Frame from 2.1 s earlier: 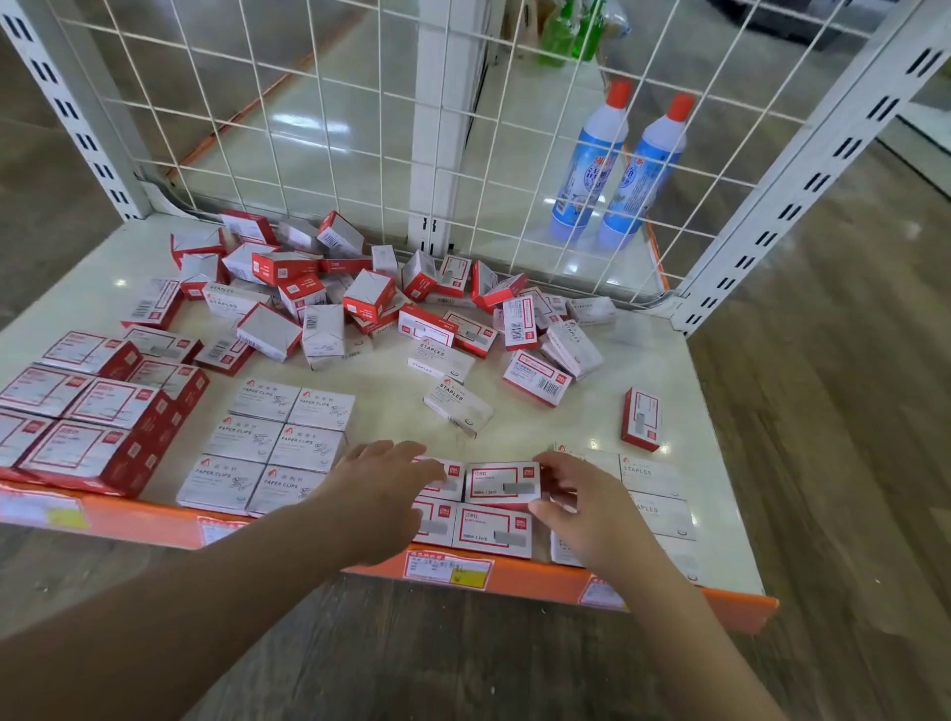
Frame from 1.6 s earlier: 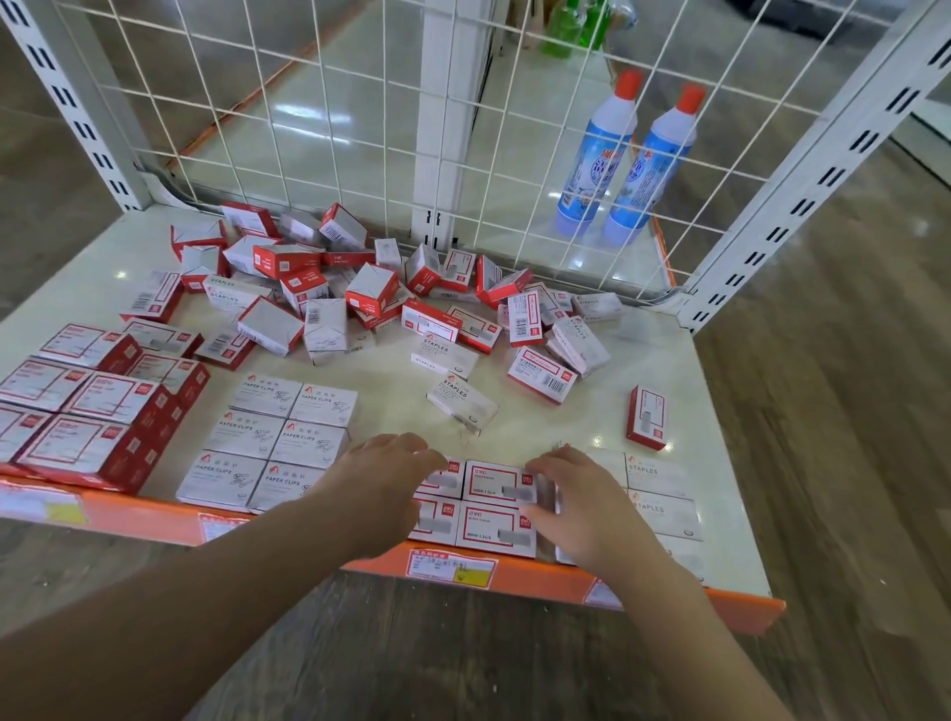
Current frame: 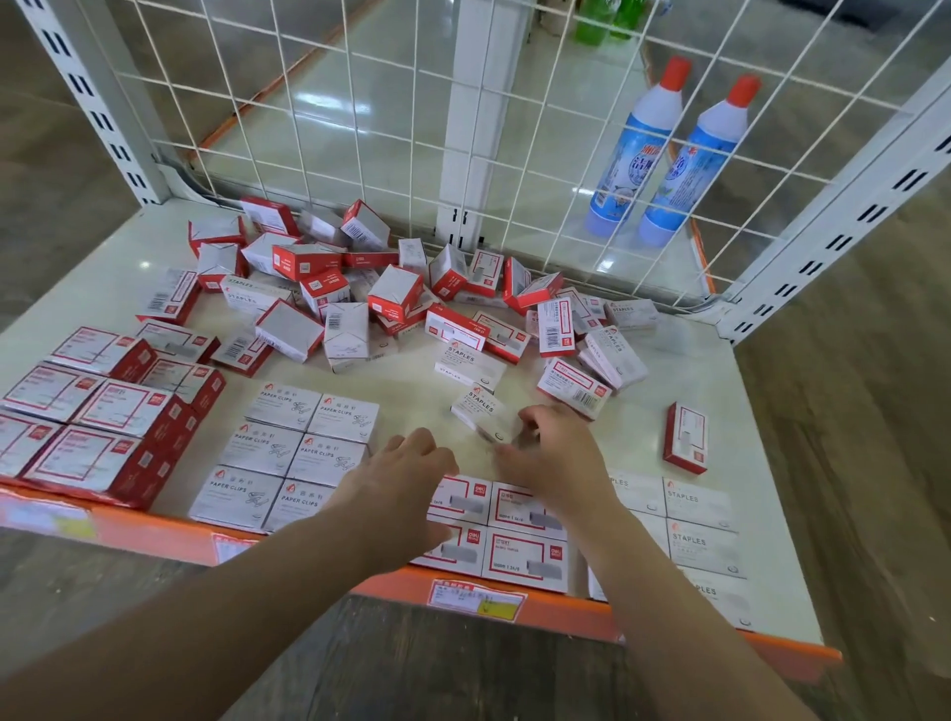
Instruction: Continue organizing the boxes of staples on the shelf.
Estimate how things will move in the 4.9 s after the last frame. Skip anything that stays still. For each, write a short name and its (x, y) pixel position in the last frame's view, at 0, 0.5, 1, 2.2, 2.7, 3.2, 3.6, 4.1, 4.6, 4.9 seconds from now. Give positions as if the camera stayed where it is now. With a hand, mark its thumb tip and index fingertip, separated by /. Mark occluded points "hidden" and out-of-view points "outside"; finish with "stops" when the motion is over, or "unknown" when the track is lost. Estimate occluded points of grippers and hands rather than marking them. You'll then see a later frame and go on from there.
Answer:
white staple box: (486, 415) (522, 419) (509, 469) (659, 451) (633, 450) stops
red and white staple box: (685, 437) (685, 437) (685, 437) (685, 437) (685, 437) (685, 437) (685, 437) (695, 433) (695, 413) (623, 460)
left hand: (469, 516)/(477, 450) (476, 503)/(470, 417) (475, 475)/(464, 452) (583, 528)/(624, 481) (612, 510)/(622, 445) (614, 503)/(620, 449) (636, 495)/(656, 443) (618, 495)/(635, 459) (599, 461)/(594, 443) (566, 454)/(565, 443)
right hand: (489, 441)/(508, 441) (531, 451)/(551, 413) (534, 490)/(537, 434) (678, 468)/(669, 445) (663, 457)/(645, 440) (662, 474)/(646, 443) (702, 448)/(712, 431) (676, 446)/(704, 465) (692, 442)/(715, 414) (617, 492)/(636, 431)

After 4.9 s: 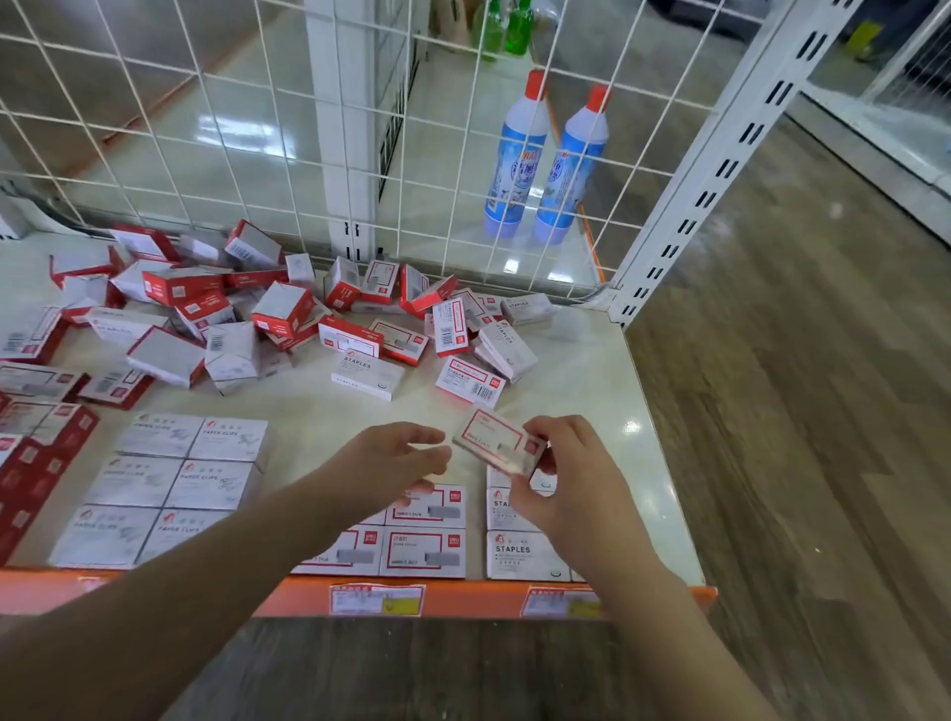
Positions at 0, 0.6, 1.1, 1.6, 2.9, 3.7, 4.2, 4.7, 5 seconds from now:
red and white staple box: (499, 442) (409, 489) (390, 476) (366, 455) (357, 459) stops
white staple box: (367, 375) (367, 375) (367, 375) (367, 375) (367, 375) (382, 381) (350, 434) (361, 452) (392, 460)
left hand: (450, 444)/(454, 434) (382, 500)/(380, 493) (347, 496)/(353, 464) (301, 507)/(336, 462) (352, 469)/(362, 432) (344, 473)/(366, 430) (312, 416)/(330, 417) (332, 454)/(330, 455) (360, 452)/(363, 454)
right hand: (499, 473)/(513, 414) (434, 504)/(428, 446) (420, 492)/(419, 441) (397, 452)/(390, 414) (413, 405)/(415, 383) (390, 399)/(410, 391) (373, 471)/(387, 423) (395, 473)/(399, 420) (427, 479)/(430, 433)

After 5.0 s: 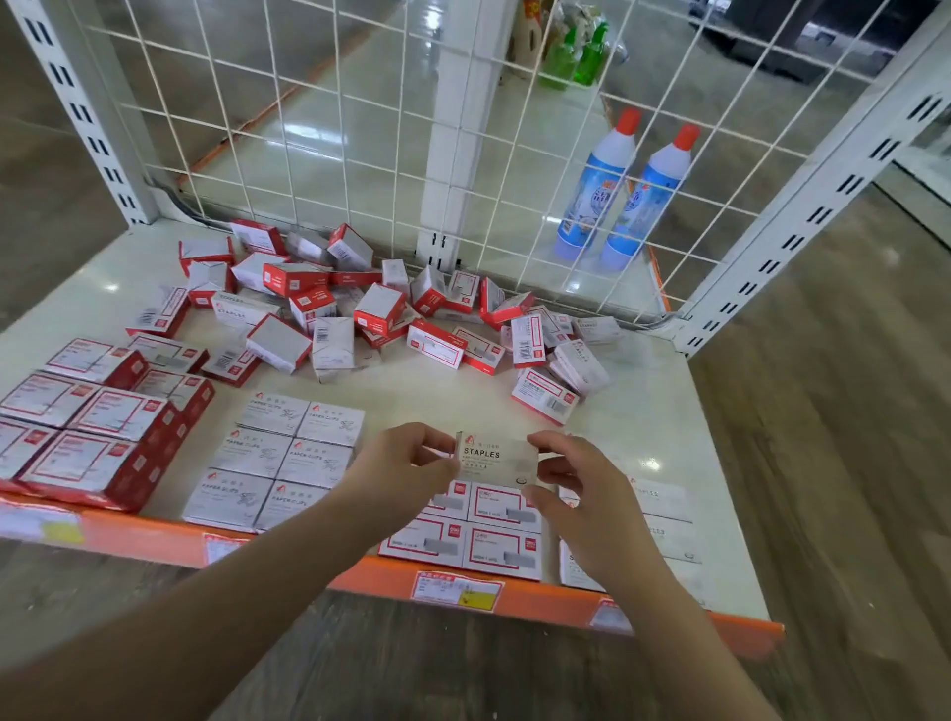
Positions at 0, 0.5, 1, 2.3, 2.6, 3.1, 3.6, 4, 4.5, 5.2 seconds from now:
white staple box: (495, 459) (617, 486) (671, 475) (654, 462) stops
red and white staple box: (545, 395) (545, 395) (545, 395) (545, 395) (545, 395) (511, 393) (506, 399) (471, 421) (442, 447) (427, 463)
left hand: (457, 449)/(462, 451) (557, 520)/(561, 473) (604, 503)/(624, 453) (578, 491)/(585, 444) (489, 444)/(502, 425) (463, 459)/(471, 442) (458, 465)/(473, 440) (435, 400)/(426, 378) (417, 423)/(424, 429) (401, 447)/(393, 459)
right hand: (515, 482)/(523, 439) (638, 517)/(641, 473) (695, 501)/(696, 460) (650, 451)/(643, 417) (572, 428)/(567, 397) (534, 410)/(526, 385) (516, 416)/(532, 397) (476, 448)/(492, 417) (463, 468)/(472, 434) (452, 470)/(453, 442)

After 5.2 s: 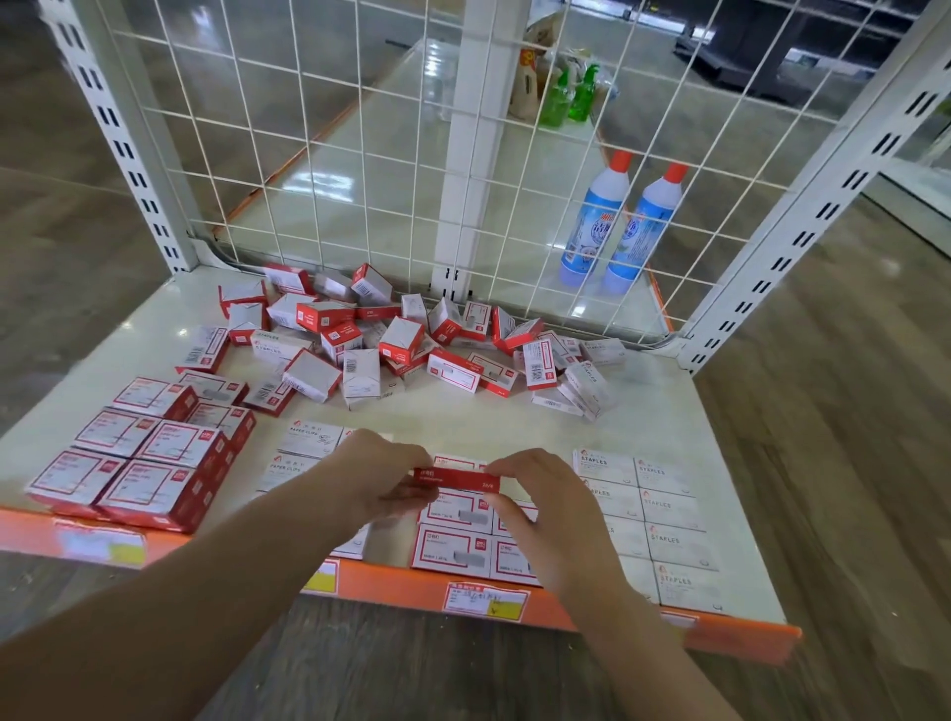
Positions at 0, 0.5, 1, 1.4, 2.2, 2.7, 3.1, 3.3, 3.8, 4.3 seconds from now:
red and white staple box: (456, 479) (473, 474) (502, 466) (529, 465) (532, 477) (532, 476) (531, 475) (531, 474) (542, 462) (542, 462)
left hand: (432, 465)/(425, 476) (444, 483)/(446, 464) (462, 493)/(464, 476) (467, 489)/(470, 466) (469, 504)/(486, 462) (469, 501)/(484, 445) (473, 501)/(484, 447) (473, 502)/(497, 450) (528, 482)/(533, 456) (523, 492)/(529, 461)
right hand: (479, 485)/(478, 459) (486, 498)/(494, 450) (517, 483)/(521, 436) (542, 484)/(548, 444) (554, 487)/(539, 468) (529, 488)/(520, 458) (530, 486)/(520, 454) (531, 486)/(521, 453) (590, 432)/(599, 409) (590, 403)/(600, 407)

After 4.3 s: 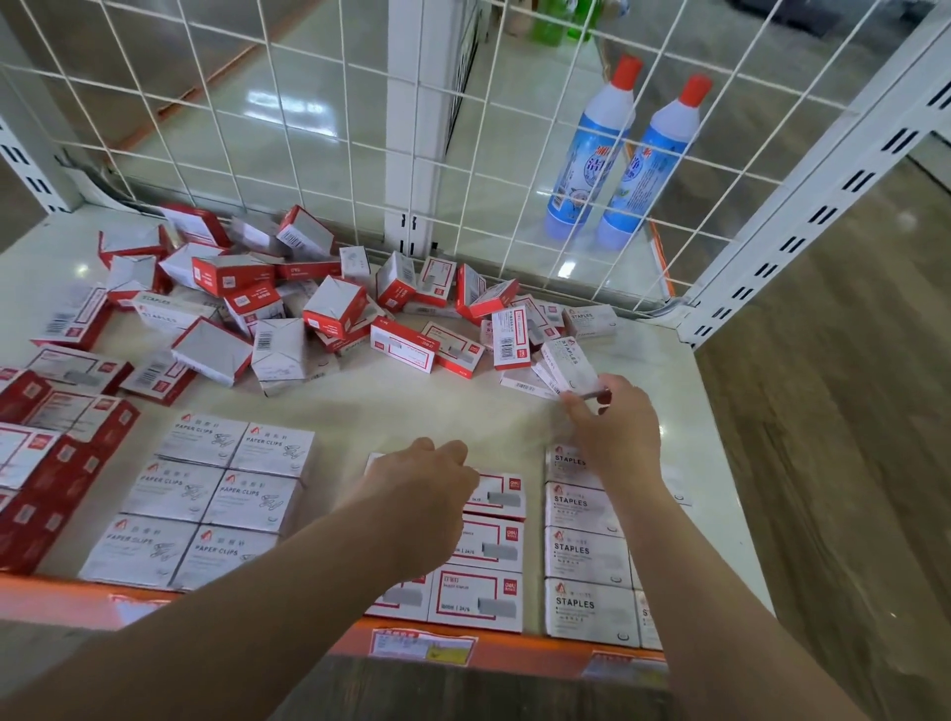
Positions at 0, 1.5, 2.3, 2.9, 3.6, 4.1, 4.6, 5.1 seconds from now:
white staple box: (571, 367) (530, 480) (587, 428) (575, 430) (566, 428) stops
white staple box: (547, 376) (547, 376) (547, 376) (547, 376) (558, 372) (562, 400) (547, 458) (573, 467)
left hand: (479, 505)/(489, 463) (488, 476)/(488, 451) (581, 490)/(578, 433) (579, 482)/(581, 433) (570, 496)/(572, 433) (521, 425)/(511, 396) (510, 472)/(514, 463) (539, 479)/(545, 464)
right hand: (570, 389)/(582, 394) (555, 503)/(555, 445) (617, 439)/(605, 402) (617, 447)/(597, 409) (571, 400)/(579, 410) (591, 433)/(595, 385) (583, 476)/(580, 408) (612, 491)/(604, 430)

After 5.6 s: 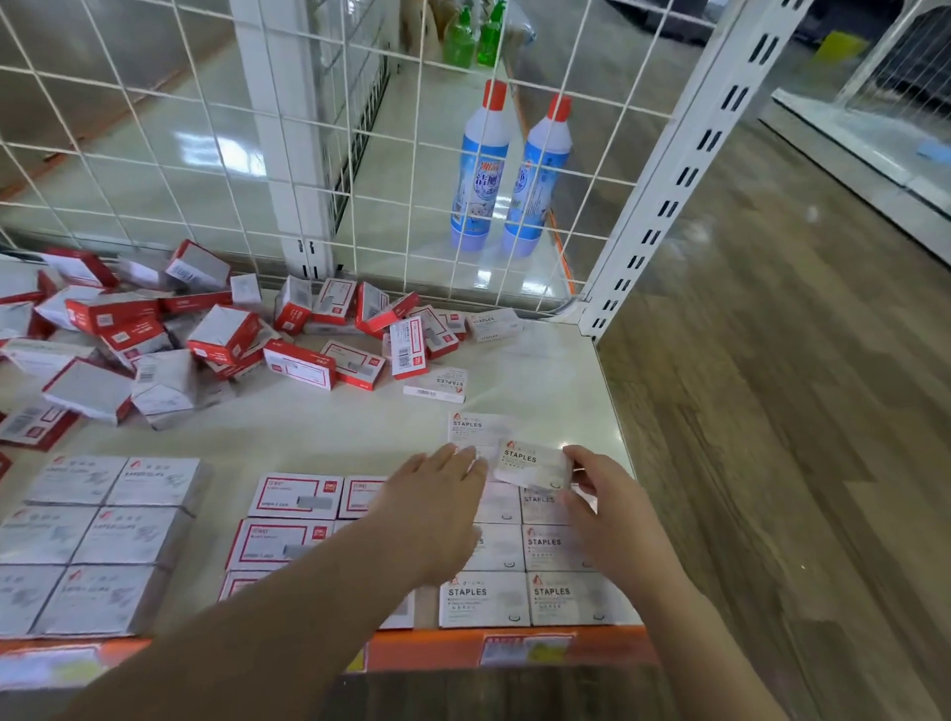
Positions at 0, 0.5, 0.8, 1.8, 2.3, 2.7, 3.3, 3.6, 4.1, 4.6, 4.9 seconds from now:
white staple box: (533, 465) (562, 431) (547, 429) stops
red and white staple box: (407, 346) (407, 346) (407, 346) (407, 346) (407, 346) (407, 347) (399, 365) (351, 401) (261, 476) (286, 465) (304, 461)
left hand: (484, 510)/(490, 436) (508, 480)/(509, 427) (506, 485)/(510, 425) (495, 475)/(484, 413) (350, 449)/(361, 432) (324, 481)/(339, 468) (315, 503)/(339, 471) (284, 430)/(282, 424) (223, 463)/(224, 470) (238, 481)/(237, 455) (254, 493)/(252, 471)
right hand: (562, 480)/(559, 438) (586, 445)/(585, 408) (578, 440)/(560, 409) (555, 441)/(544, 401) (442, 393)/(443, 369) (420, 360)/(433, 375) (415, 373)/(419, 372) (377, 415)/(373, 403) (292, 482)/(292, 463) (308, 492)/(316, 436) (332, 477)/(334, 419)

